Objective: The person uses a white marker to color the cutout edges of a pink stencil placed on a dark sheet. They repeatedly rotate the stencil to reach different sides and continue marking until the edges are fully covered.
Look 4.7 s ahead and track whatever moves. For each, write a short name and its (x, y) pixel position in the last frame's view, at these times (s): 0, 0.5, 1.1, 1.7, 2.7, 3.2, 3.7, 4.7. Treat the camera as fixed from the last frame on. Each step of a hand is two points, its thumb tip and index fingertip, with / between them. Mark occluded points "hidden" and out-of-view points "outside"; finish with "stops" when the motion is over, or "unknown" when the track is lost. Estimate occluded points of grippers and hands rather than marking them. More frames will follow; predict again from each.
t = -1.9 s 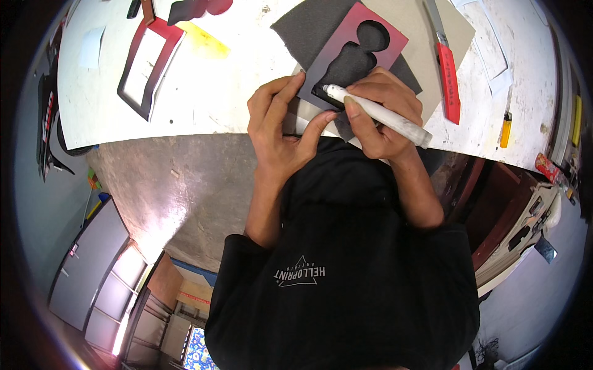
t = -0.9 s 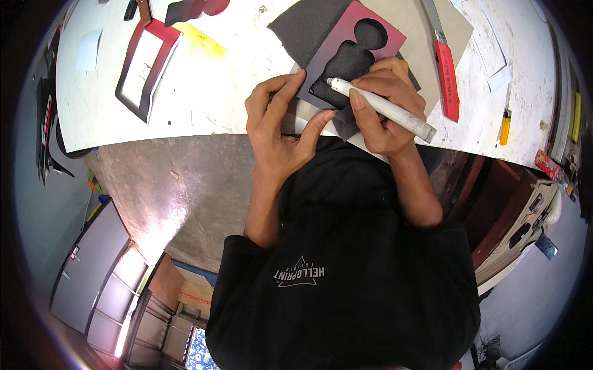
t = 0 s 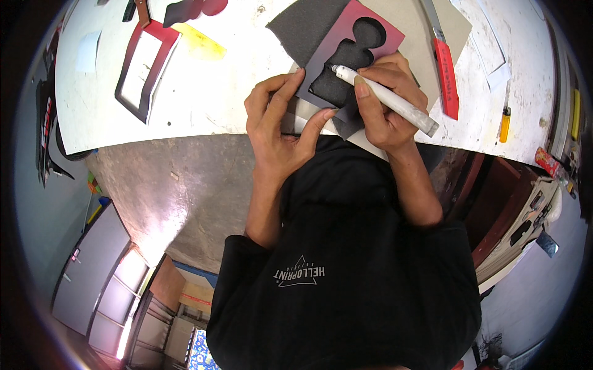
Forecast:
white marker: (385, 98) (389, 94) (392, 90) (395, 84) (397, 86) (399, 88) (443, 84) (353, 96)
right hand: (356, 83)/(359, 73) (360, 78)/(364, 68) (364, 72)/(371, 63) (368, 65)/(375, 56) (370, 66)/(377, 56) (375, 67)/(380, 58) (436, 74)/(448, 54) (317, 119)/(329, 81)

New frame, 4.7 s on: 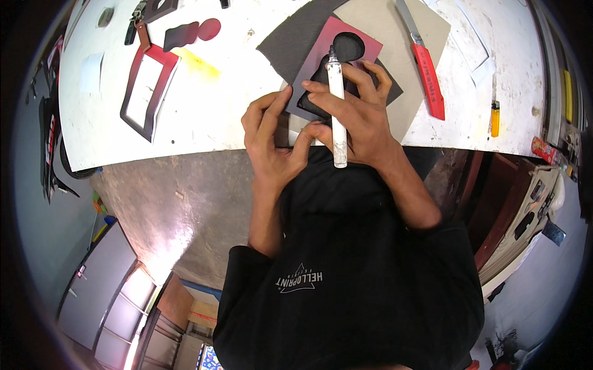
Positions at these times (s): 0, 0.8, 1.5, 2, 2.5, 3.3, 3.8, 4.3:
white marker: (337, 107) (405, 92) (422, 135) (407, 48) (390, 78) (386, 77) (385, 76) (381, 83)
left hand: (313, 124)/(290, 91) (320, 124)/(289, 92) (277, 86)/(271, 58) (306, 137)/(291, 116) (326, 109)/(289, 67) (325, 107)/(290, 67) unknown
right hand: (306, 130)/(314, 95) (378, 75)/(399, 56) (398, 110)/(415, 96) (388, 45)/(397, 20) (371, 66)/(378, 48) (361, 63)/(368, 51) (361, 63)/(366, 50) (357, 69)/(363, 55)

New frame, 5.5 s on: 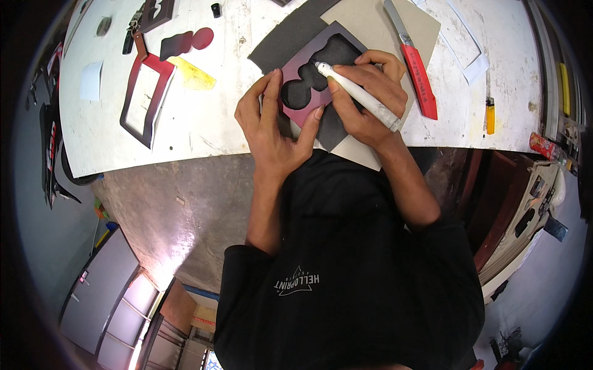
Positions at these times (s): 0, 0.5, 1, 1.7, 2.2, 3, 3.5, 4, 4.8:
white marker: (358, 94) (352, 98) (350, 99) (342, 92) (324, 94) (348, 73) (331, 93) (366, 97) (338, 119)
right hand: (334, 83)/(337, 67) (328, 89)/(331, 72) (324, 91)/(325, 76) (312, 99)/(312, 74) (302, 106)/(296, 81) (320, 76)/(329, 46) (310, 101)/(305, 73) (339, 89)/(345, 63) (316, 100)/(320, 89)

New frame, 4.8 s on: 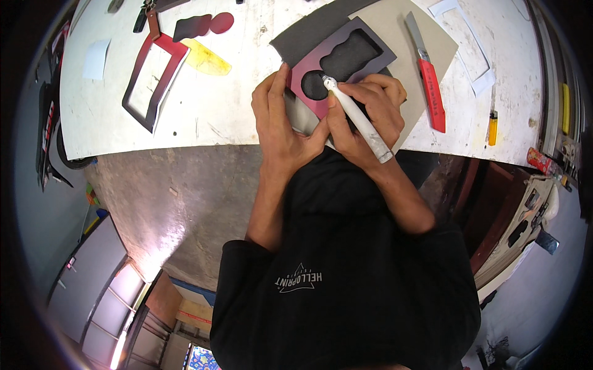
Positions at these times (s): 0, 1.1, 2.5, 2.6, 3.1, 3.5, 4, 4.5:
white marker: (357, 117) (346, 115) (332, 110) (331, 109) (328, 108) (330, 102) (345, 111) (412, 101)
pink gradient stencil block with cutouts: (340, 67) (341, 66) (340, 67) (340, 66) (339, 70) (339, 65) (339, 66) (346, 81)
left hand: (327, 108)/(287, 65) (320, 104)/(289, 65) (319, 108)/(284, 65) (319, 107)/(284, 65) (317, 108)/(284, 68) (318, 107)/(284, 65) (325, 110)/(287, 66) (315, 108)/(285, 68)
right hand: (335, 96)/(343, 85) (324, 104)/(329, 85) (314, 114)/(303, 94) (315, 112)/(303, 93) (313, 111)/(302, 91) (315, 107)/(303, 86) (323, 112)/(317, 91) (383, 88)/(386, 64)

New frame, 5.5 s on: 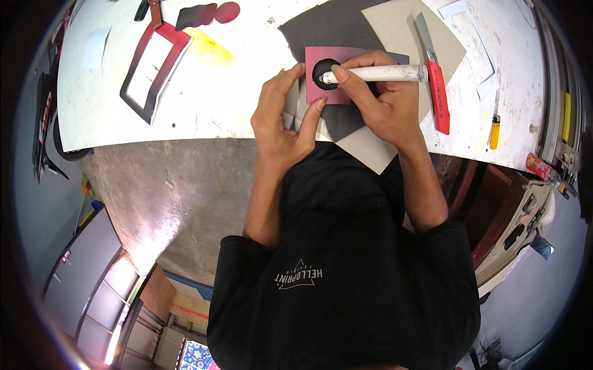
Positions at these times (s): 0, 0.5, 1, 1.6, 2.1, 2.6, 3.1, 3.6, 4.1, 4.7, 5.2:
white marker: (373, 74) (380, 76) (388, 75) (351, 120) (351, 118) (355, 117) (346, 114) (348, 105) (354, 110) (405, 95) (392, 91)
right hand: (339, 76)/(341, 74) (345, 78)/(348, 79) (357, 74)/(360, 76) (327, 120)/(322, 96) (326, 118)/(322, 93) (328, 117)/(328, 94) (323, 118)/(321, 91) (323, 114)/(321, 82) (327, 113)/(325, 85) (371, 85)/(370, 70) (359, 84)/(356, 79)

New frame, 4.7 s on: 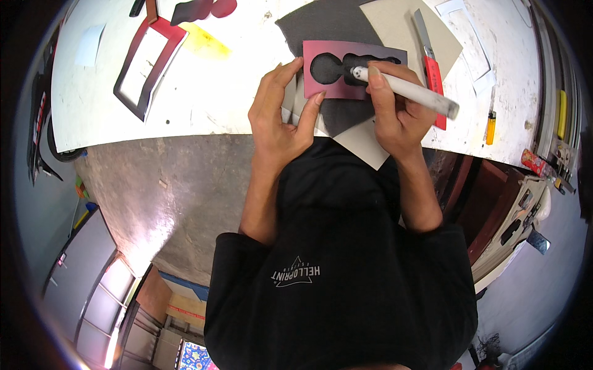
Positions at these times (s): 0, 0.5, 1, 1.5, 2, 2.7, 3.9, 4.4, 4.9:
white marker: (404, 90) (391, 86) (409, 85) (458, 103) (429, 176) (415, 163) (407, 164) (400, 173) (433, 163)
pink gradient stencil block with cutouts: (355, 71) (354, 71) (355, 71) (362, 72) (368, 68) (379, 74) (373, 74) stops
left hand: (317, 93)/(300, 61) (318, 94)/(302, 61) (317, 93)/(300, 61) (322, 108)/(284, 77) (330, 122)/(293, 104) (342, 125)/(312, 111) (341, 125)/(309, 107) (336, 126)/(311, 108) (337, 122)/(297, 94)
right hand: (369, 79)/(369, 64) (357, 78)/(355, 73) (375, 72)/(375, 63) (450, 92)/(464, 66) (420, 197)/(427, 146) (396, 146)/(411, 123) (386, 148)/(397, 124) (380, 158)/(390, 132) (409, 203)/(416, 134)

